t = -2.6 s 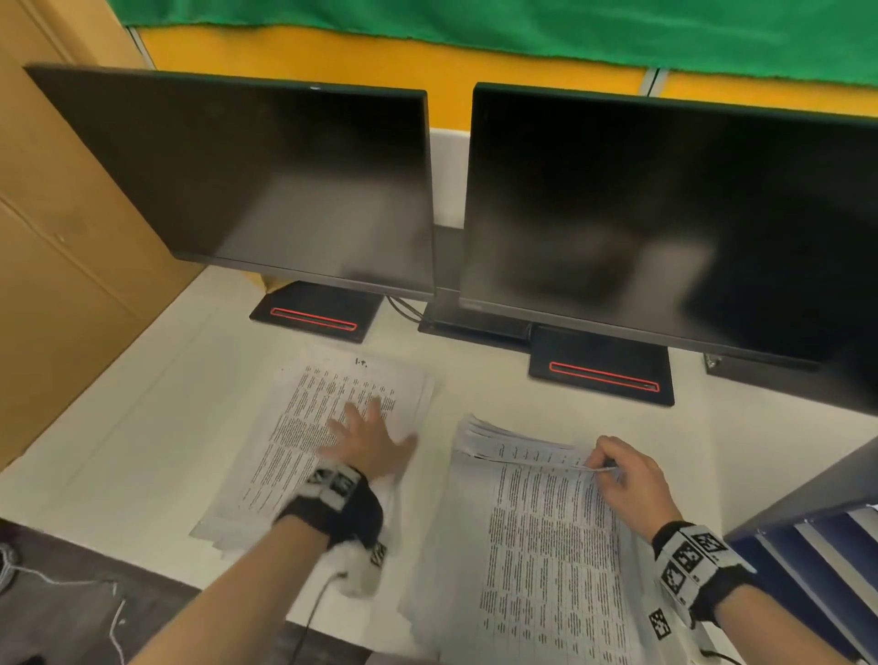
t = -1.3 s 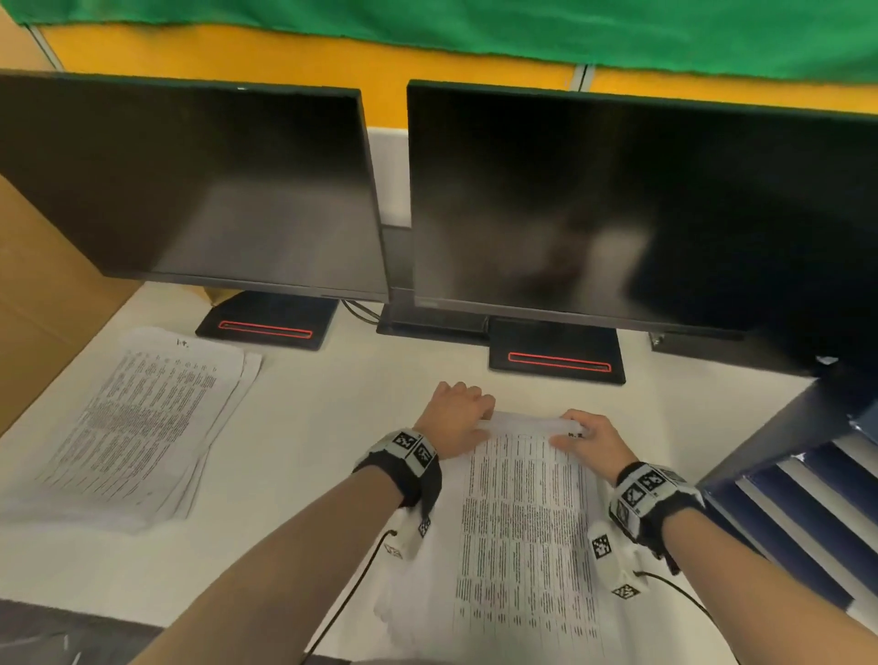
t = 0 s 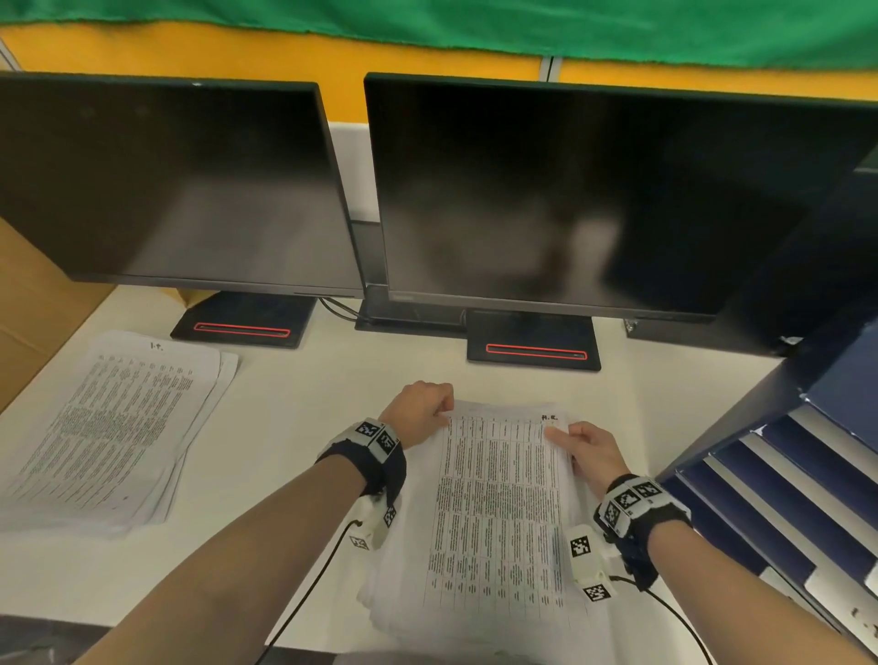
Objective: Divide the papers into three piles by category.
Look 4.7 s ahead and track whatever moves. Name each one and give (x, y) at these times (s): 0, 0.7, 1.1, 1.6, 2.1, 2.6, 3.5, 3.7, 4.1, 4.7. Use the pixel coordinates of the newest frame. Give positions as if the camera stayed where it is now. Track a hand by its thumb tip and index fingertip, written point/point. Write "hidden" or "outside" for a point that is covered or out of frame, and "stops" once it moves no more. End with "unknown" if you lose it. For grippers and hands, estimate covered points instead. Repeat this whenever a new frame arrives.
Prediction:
printed sheet marked H.R.: (494, 514) (319, 486) (296, 459) stops
printed sheet marked H.R.: hidden hidden hidden hidden (503, 423) (503, 423) (500, 421) (500, 417) (499, 417) (373, 422)
printed sheet marked Admin: hidden (502, 518) (502, 518) (508, 524) (510, 535) (504, 537) (498, 536) (498, 536) (495, 527) (504, 526)
left hand: (445, 412)/(446, 409) (274, 385)/(286, 388) (412, 405)/(419, 397) (418, 407)/(430, 412) (430, 428)/(426, 415) (436, 416)/(430, 417) (437, 410)/(430, 422) (433, 409)/(429, 420) (438, 396)/(439, 395) (324, 352)/(332, 349)
right hand: (546, 432)/(555, 440) (545, 429)/(570, 444) (548, 431)/(563, 448) (573, 447)/(566, 448) (569, 456)/(562, 456) (566, 456)/(557, 454) (565, 445)/(557, 447) stops

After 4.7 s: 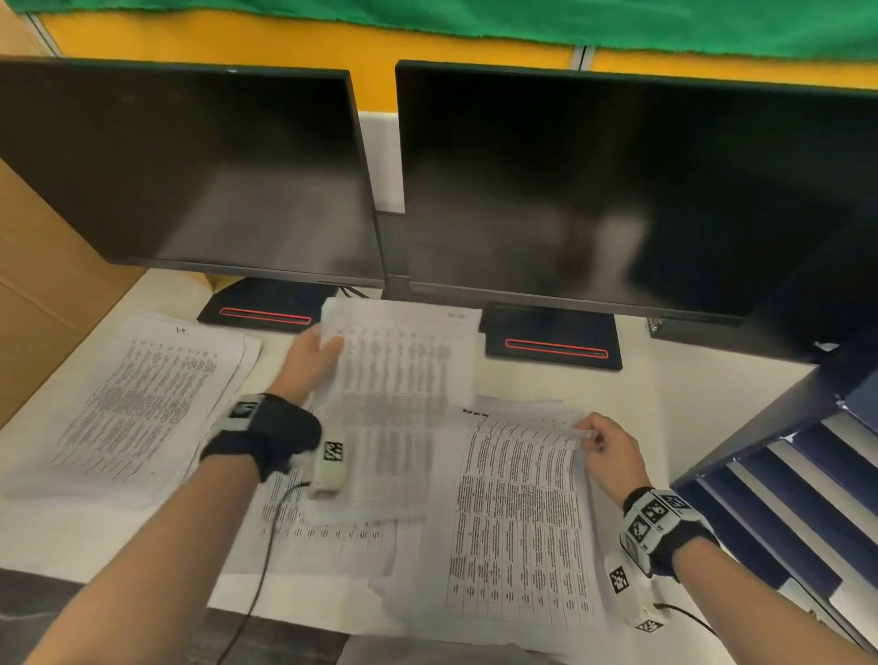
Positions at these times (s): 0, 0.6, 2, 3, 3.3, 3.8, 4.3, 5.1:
printed sheet marked H.R.: (391, 411) (334, 468) (299, 446) (299, 446) (299, 446) hidden hidden hidden
printed sheet marked H.R.: hidden hidden hidden (505, 418) (482, 396) (327, 463) (316, 441) (316, 441)
left hand: (345, 340)/(353, 338) (354, 362)/(353, 347) (462, 420)/(452, 417) (458, 416)/(449, 395) (437, 360)/(439, 354) (282, 398)/(278, 391) (444, 402)/(454, 396) (459, 446)/(450, 442)
right hand: (588, 441)/(576, 438) (559, 438)/(554, 435) (565, 445)/(555, 435) (572, 452)/(563, 450) (581, 454)/(567, 450) (571, 443)/(560, 439) (556, 441)/(541, 435) (554, 448)/(540, 448)

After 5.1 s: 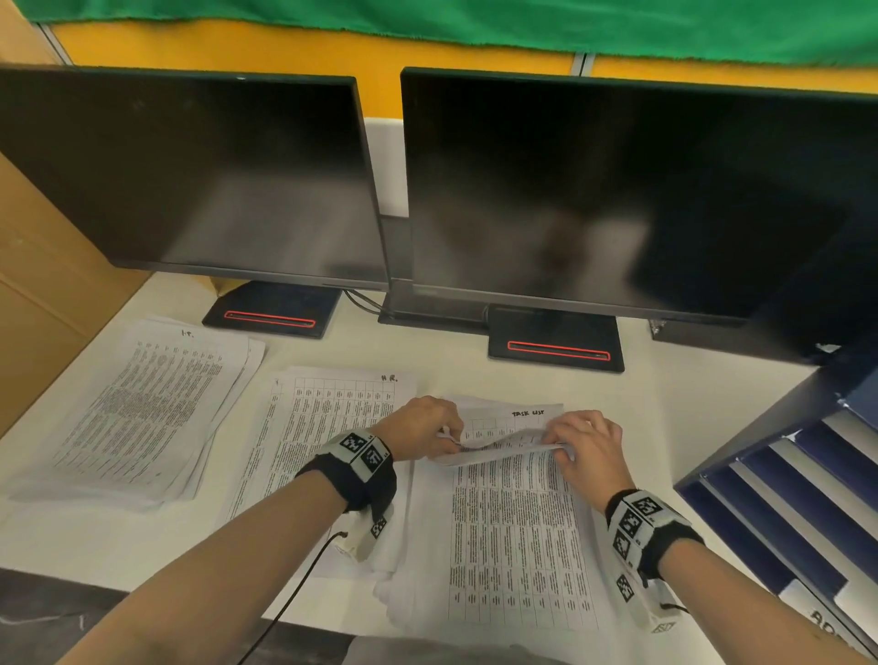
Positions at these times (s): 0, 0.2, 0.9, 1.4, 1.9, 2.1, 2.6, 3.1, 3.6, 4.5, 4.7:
printed sheet marked H.R.: hidden hidden hidden (506, 428) (506, 428) (506, 428) (503, 434) (419, 418) (339, 455) (332, 431) (332, 431)
left hand: (462, 447)/(453, 443) (450, 404)/(443, 413) (454, 424)/(451, 426) (458, 404)/(454, 416) (449, 420)/(453, 402) (449, 423)/(447, 409) (460, 446)/(459, 420) (379, 351)/(387, 344) (288, 384)/(285, 377) (465, 438)/(456, 440) (469, 437)/(461, 439)
right hand: (557, 449)/(543, 449) (556, 442)/(543, 443) (559, 449)/(548, 445) (562, 451)/(548, 452) (567, 458)/(554, 456) (566, 455)/(553, 455) (572, 457)/(558, 455) (584, 454)/(573, 453) (565, 448)/(550, 443) (557, 456)/(540, 451) (556, 455)/(542, 454)

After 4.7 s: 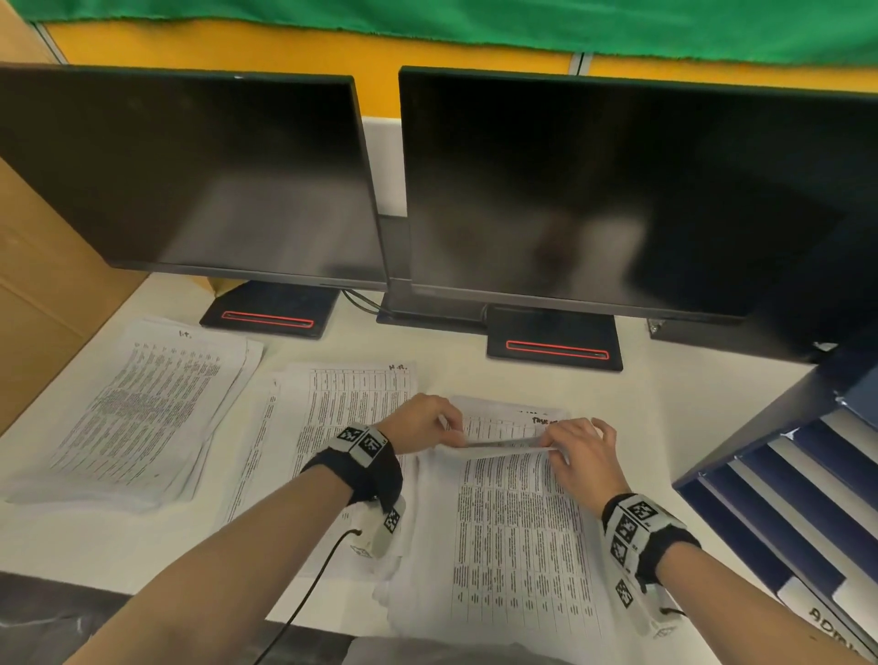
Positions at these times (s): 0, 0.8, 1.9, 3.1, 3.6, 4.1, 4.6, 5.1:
printed sheets marked H.R.: hidden hidden hidden (512, 423) (515, 415) (478, 404) (325, 461) (308, 450)
printed sheet marked Admin: (516, 537) (514, 532) (517, 537) (519, 539) (530, 535) (537, 541) (526, 531) (524, 530)
left hand: (468, 436)/(460, 438) (440, 411)/(446, 408) (450, 423)/(448, 392) (457, 405)/(455, 401) (479, 400)/(465, 405) (449, 365)/(446, 363) (288, 395)/(273, 406) (434, 402)/(437, 394)
right hand: (555, 454)/(541, 453) (557, 453)/(543, 449) (559, 451)/(548, 452) (564, 456)/(551, 453) (583, 455)/(565, 450) (596, 459)/(581, 452) (573, 447)/(560, 443) (550, 442)/(536, 438)

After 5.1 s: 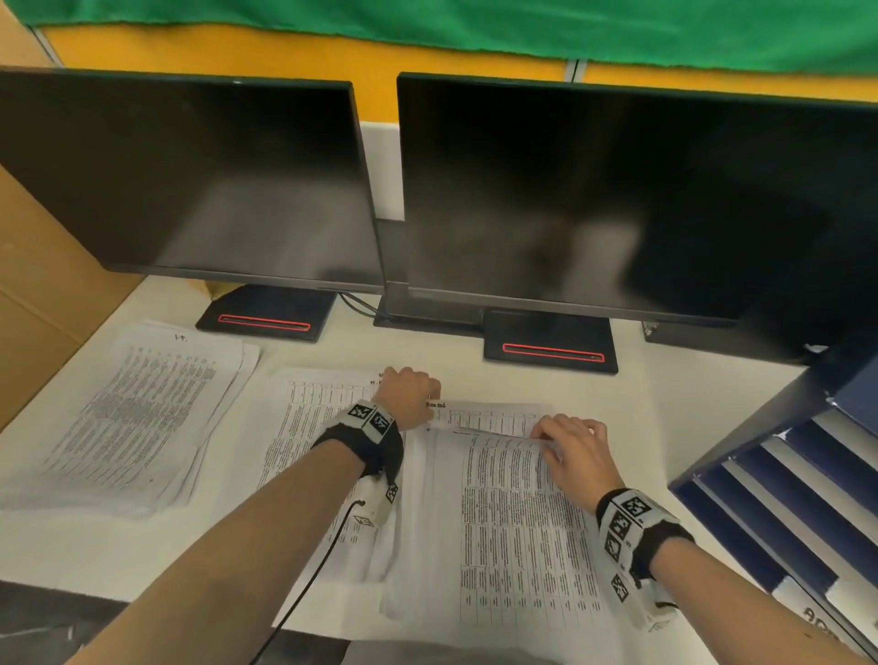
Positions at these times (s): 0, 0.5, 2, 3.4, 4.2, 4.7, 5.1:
printed sheet marked Admin: (521, 532) (520, 529) (522, 514) (530, 488) (599, 488) (583, 497) (549, 532)
left hand: (431, 405)/(434, 397) (443, 408)/(441, 409) (418, 443)/(416, 410) (455, 422)/(461, 383) (427, 406)/(428, 398) (422, 399)/(417, 400) (446, 416)/(449, 419)
right hand: (546, 444)/(533, 440) (539, 447)/(531, 445) (553, 479)/(591, 455) (603, 457)/(597, 459) (530, 474)/(542, 440) (567, 414)/(565, 408) (518, 443)/(515, 448)

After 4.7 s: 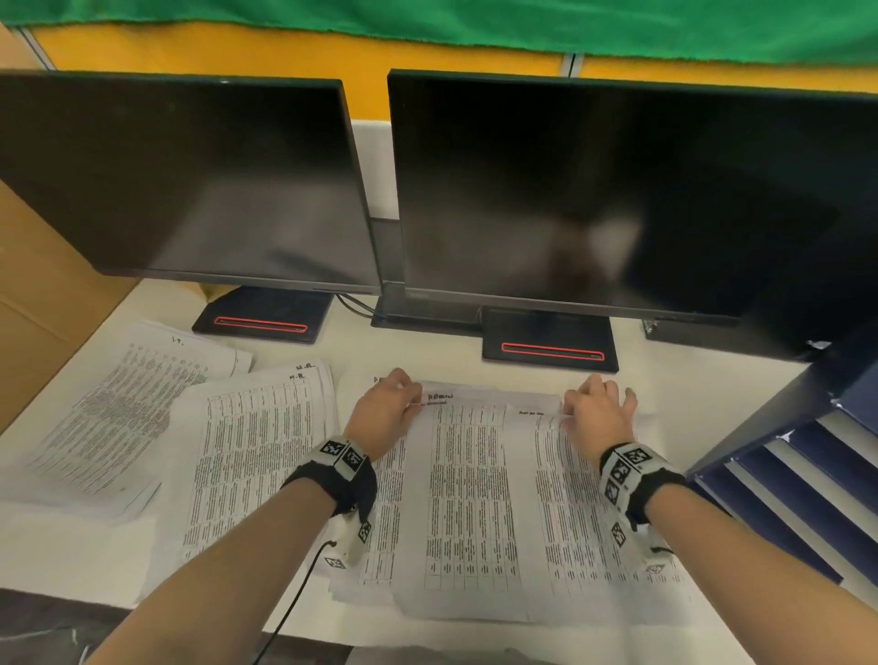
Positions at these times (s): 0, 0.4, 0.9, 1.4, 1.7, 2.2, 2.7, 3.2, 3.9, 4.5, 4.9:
printed sheet marked Admin: (583, 500) (548, 537) (555, 514) (569, 493) (598, 512) (599, 500) stops
printed sheet marked Task List: hidden (473, 402) (445, 511) (454, 484) (438, 486) (434, 493) (441, 495) (451, 493) (444, 490) (426, 516) (416, 527)
left hand: (420, 401)/(415, 402) (445, 418)/(448, 421) (446, 419)/(444, 410) (424, 425)/(419, 395) (379, 409)/(388, 388) (362, 411)/(370, 395) (384, 417)/(359, 420) (384, 420)/(386, 407) (379, 399)/(360, 410) (402, 373)/(403, 350) (395, 418)/(403, 421)
right hand: (567, 415)/(566, 409) (517, 445)/(514, 450) (540, 408)/(528, 413) (575, 403)/(571, 404) (587, 405)/(578, 412) (588, 407)/(582, 409) (503, 410)/(511, 401) (497, 405)/(509, 408) (519, 418)/(517, 416) (509, 434)/(510, 434) (517, 413)/(515, 405)

